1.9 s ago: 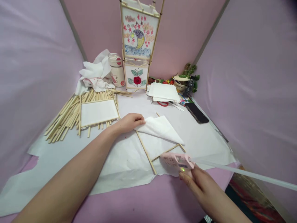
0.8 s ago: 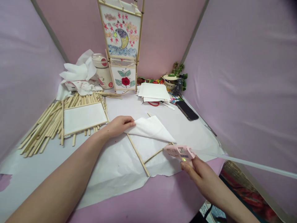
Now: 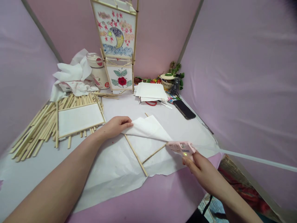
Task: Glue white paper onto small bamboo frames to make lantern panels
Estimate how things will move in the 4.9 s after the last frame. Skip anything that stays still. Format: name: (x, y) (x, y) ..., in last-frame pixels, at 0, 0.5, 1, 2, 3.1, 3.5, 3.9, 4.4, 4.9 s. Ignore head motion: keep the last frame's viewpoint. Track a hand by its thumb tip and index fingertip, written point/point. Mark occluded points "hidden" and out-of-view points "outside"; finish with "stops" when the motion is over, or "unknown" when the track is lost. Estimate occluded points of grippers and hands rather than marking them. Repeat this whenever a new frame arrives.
pink hot glue gun: (182, 148) (183, 147) (184, 147) (197, 126) (189, 130) stops
white paper sheet: (148, 128) (148, 128) (148, 128) (149, 128) (148, 141) (148, 139) (145, 143) stops
left hand: (133, 124)/(131, 128) (133, 124)/(131, 128) (134, 124)/(131, 128) (135, 124)/(133, 128) (137, 163)/(143, 167) (139, 169)/(144, 171) (136, 176)/(144, 170) (137, 173)/(143, 168) (142, 160)/(132, 139)
right hand: (184, 156)/(185, 161) (185, 155)/(186, 161) (186, 153)/(185, 155) (194, 132)/(194, 127) (167, 161)/(162, 150) (166, 163)/(163, 153) (158, 178)/(153, 161) (152, 185)/(146, 166) (150, 187)/(145, 165)

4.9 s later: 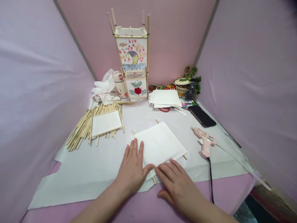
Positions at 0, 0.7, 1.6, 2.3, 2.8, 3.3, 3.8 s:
left hand: (151, 164)/(143, 144) (153, 165)/(145, 143) (151, 147)/(138, 133) (156, 148)/(143, 136) (154, 141)/(147, 129) (149, 143)/(140, 132) (153, 150)/(142, 137)
right hand: (157, 192)/(153, 170) (172, 166)/(173, 140) unknown

